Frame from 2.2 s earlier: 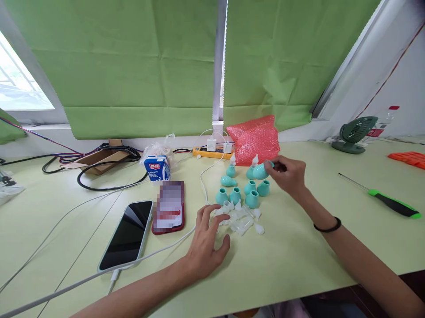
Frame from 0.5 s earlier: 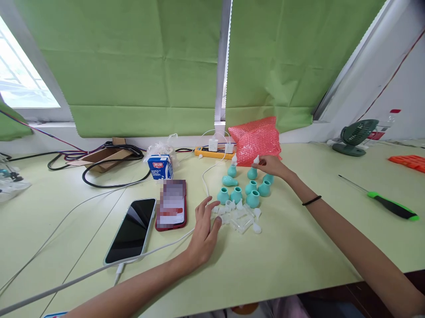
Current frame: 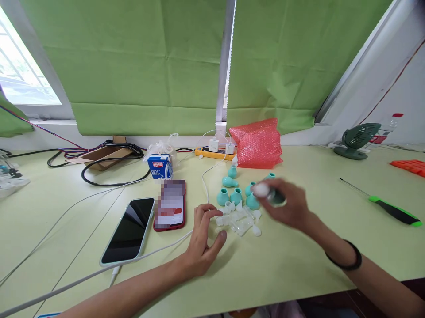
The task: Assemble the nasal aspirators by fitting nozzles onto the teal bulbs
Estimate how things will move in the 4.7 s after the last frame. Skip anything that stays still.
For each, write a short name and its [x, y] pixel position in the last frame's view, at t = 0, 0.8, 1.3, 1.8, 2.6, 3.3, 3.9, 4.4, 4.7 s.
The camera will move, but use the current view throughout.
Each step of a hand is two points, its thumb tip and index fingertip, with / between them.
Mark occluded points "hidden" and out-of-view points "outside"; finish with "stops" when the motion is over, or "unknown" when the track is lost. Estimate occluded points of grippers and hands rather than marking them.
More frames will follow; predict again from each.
teal bulb: [274, 195] [256, 236] [250, 231] [247, 231] [244, 235] [246, 229] [248, 225] [244, 237] [244, 238]
translucent nozzle: [260, 190] [246, 233] [244, 227] [233, 225] [231, 225] [233, 219] [233, 219] [228, 236] [229, 236]
left hand: [222, 231]/[225, 218] [227, 233]/[228, 241] [227, 234]/[232, 220] [226, 228]/[233, 221] [225, 225]/[228, 225] [220, 221]/[223, 225] [217, 216]/[223, 214] [229, 232]/[224, 243] [229, 233]/[227, 251]
right hand: [257, 194]/[259, 187] [240, 237]/[237, 225] [242, 238]/[239, 221] [236, 230]/[233, 220] [237, 232]/[234, 229] [237, 226]/[239, 227] [236, 227]/[240, 219] [231, 245]/[231, 235] [233, 252]/[232, 244]

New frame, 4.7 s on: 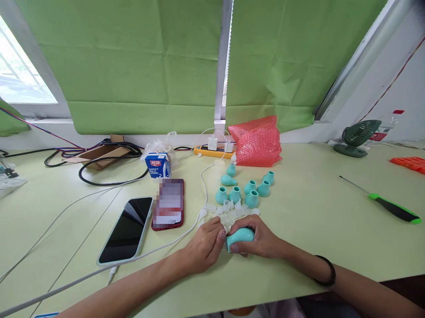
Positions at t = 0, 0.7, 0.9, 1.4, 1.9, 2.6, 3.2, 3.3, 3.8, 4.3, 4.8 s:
teal bulb: [241, 237] [271, 202] [274, 203] [266, 205] stops
teal bulb: [231, 170] [231, 170] [231, 170] [231, 170] [231, 170] [236, 159] [239, 233] [241, 234] [245, 238] [240, 226] [238, 226]
translucent nozzle: [226, 235] [228, 234] [231, 237] [228, 242] stops
translucent nozzle: [233, 159] [233, 159] [233, 159] [233, 159] [233, 159] [247, 146] [228, 231] [230, 232] [232, 234] [225, 221] [225, 220]
left hand: [226, 232]/[225, 250] [233, 239]/[227, 231] [234, 244]/[232, 230] [234, 252]/[233, 224] [238, 255]/[236, 226] [233, 244]/[235, 226] [222, 230]/[226, 232] [222, 230]/[223, 239] [214, 213]/[218, 233] [213, 218]/[224, 212] [222, 221]/[226, 217]
right hand: [231, 251]/[230, 243] [266, 203]/[257, 196] [269, 199]/[269, 191] [269, 203]/[273, 203] [257, 183]/[258, 177] [236, 160]/[238, 149] [243, 248]/[235, 247] [244, 249]/[237, 250] [244, 249]/[234, 249] [232, 227]/[224, 219] [231, 227]/[229, 218]

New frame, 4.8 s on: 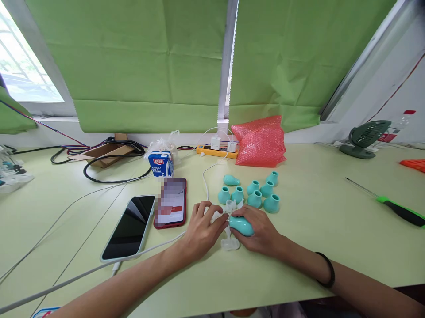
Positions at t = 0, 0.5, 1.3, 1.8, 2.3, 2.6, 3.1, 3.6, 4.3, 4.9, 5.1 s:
teal bulb: [242, 226] [244, 228] [243, 229] [247, 220] [245, 224] [250, 216] [248, 221] [246, 241] [264, 225] [245, 171] [244, 175]
translucent nozzle: [228, 220] [229, 220] [230, 218] [230, 215] [229, 217] [234, 208] [230, 215] [226, 244] [247, 259] hidden hidden
pile of translucent nozzle parts: [231, 208] [231, 208] [231, 208] [231, 208] [231, 208] [231, 208] [231, 208] [231, 208] [231, 208] [246, 218] [248, 218]
left hand: [225, 221]/[229, 217] [225, 221]/[227, 221] [220, 221]/[221, 223] [220, 216]/[221, 218] [222, 220]/[226, 219] [219, 218]/[225, 216] [216, 211]/[223, 203] [235, 251]/[225, 251] [244, 266]/[243, 252] [243, 238]/[245, 229] [243, 232]/[246, 223]
right hand: [234, 227]/[232, 217] [236, 225]/[234, 222] [237, 227]/[234, 225] [237, 221]/[239, 217] [237, 223]/[237, 220] [239, 216]/[244, 211] [237, 223]/[239, 215] [236, 257]/[239, 242] [272, 235]/[255, 224] [244, 168]/[247, 168] [243, 170]/[246, 170]

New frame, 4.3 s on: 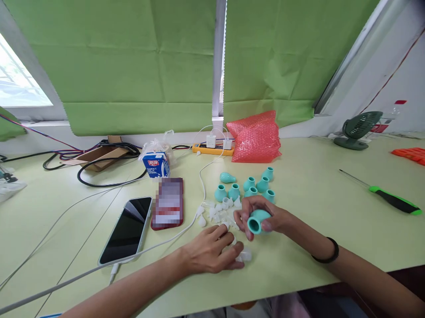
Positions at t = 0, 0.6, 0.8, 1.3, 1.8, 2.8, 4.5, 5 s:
teal bulb: [258, 222] [241, 169] [240, 172] [244, 165] stops
teal bulb: [227, 178] [227, 178] [227, 178] [227, 178] [227, 178] [227, 178] hidden [226, 164]
teal bulb: [234, 192] [234, 192] [234, 192] [234, 192] [234, 192] [234, 193] hidden [227, 175]
teal bulb: [249, 184] [249, 184] [249, 184] [249, 184] [249, 184] [249, 184] [242, 173] [240, 173]
teal bulb: [263, 185] [263, 185] [263, 185] [263, 185] [263, 185] hidden [254, 173] [253, 165]
pile of translucent nozzle parts: [224, 213] [242, 215] [244, 216] [239, 220] stops
left hand: [241, 263]/[239, 249] [240, 235]/[242, 226] [239, 229]/[242, 220] [229, 239]/[216, 201] [240, 235]/[223, 194] [242, 192]/[238, 185] [237, 172]/[240, 169] [229, 182]/[227, 176]
right hand: [266, 231]/[250, 221] [239, 166]/[243, 165] [238, 168]/[242, 168] [264, 248]/[261, 210] [247, 239]/[245, 207] [249, 198]/[252, 193] [241, 165]/[245, 160] [256, 161]/[255, 158]

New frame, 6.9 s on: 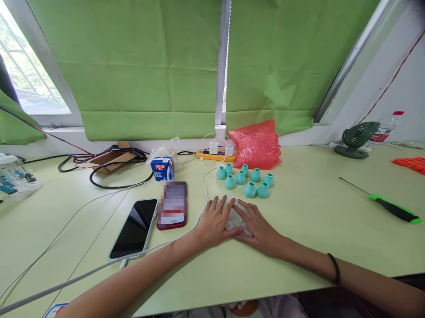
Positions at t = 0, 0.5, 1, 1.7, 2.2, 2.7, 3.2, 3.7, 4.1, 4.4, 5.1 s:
pile of translucent nozzle parts: [234, 219] [230, 205] [229, 205] [223, 199] stops
translucent nozzle: hidden hidden hidden [238, 216] [233, 236] [230, 226] [230, 224] stops
left hand: [243, 230]/[236, 200] [234, 208]/[231, 193] [222, 221]/[223, 212] [219, 223]/[215, 225] [218, 219]/[220, 219] [226, 224]/[229, 226] [225, 228]/[228, 223] [227, 226]/[230, 222] [224, 226]/[224, 226] [224, 225]/[227, 219] [223, 229]/[230, 218]
right hand: [237, 235]/[232, 206] [232, 214]/[225, 196] [231, 217]/[225, 200] [240, 220]/[233, 214] [235, 240]/[234, 241] [231, 232]/[227, 224] [229, 229]/[228, 222] [229, 228]/[228, 221] [230, 229]/[228, 221] [230, 229]/[229, 221] [230, 226]/[231, 218]

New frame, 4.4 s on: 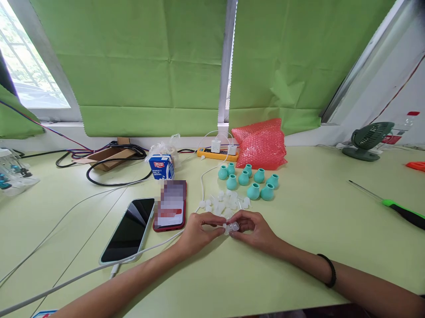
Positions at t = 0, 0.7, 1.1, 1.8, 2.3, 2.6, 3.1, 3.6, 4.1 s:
teal bulb: [253, 191] [253, 191] [253, 191] [253, 191] [253, 191] [253, 191] [254, 190] [236, 238] [236, 235]
translucent nozzle: [232, 227] [233, 225] [234, 223] [233, 233] [226, 226] [225, 222] [223, 226] [223, 220] [223, 224]
left hand: [226, 230]/[228, 223] [224, 234]/[232, 222] [221, 235]/[234, 220] [232, 230]/[232, 220] [227, 221]/[229, 218] [226, 220]/[227, 220] [224, 214]/[226, 222] [225, 223]/[224, 217] [226, 229]/[218, 220]
right hand: [232, 234]/[230, 226] [232, 231]/[233, 222] [233, 229]/[236, 221] [232, 241]/[232, 231] [240, 213]/[235, 201] [246, 204]/[243, 192] [254, 192]/[251, 179] [240, 251]/[230, 221] [236, 248]/[229, 226]

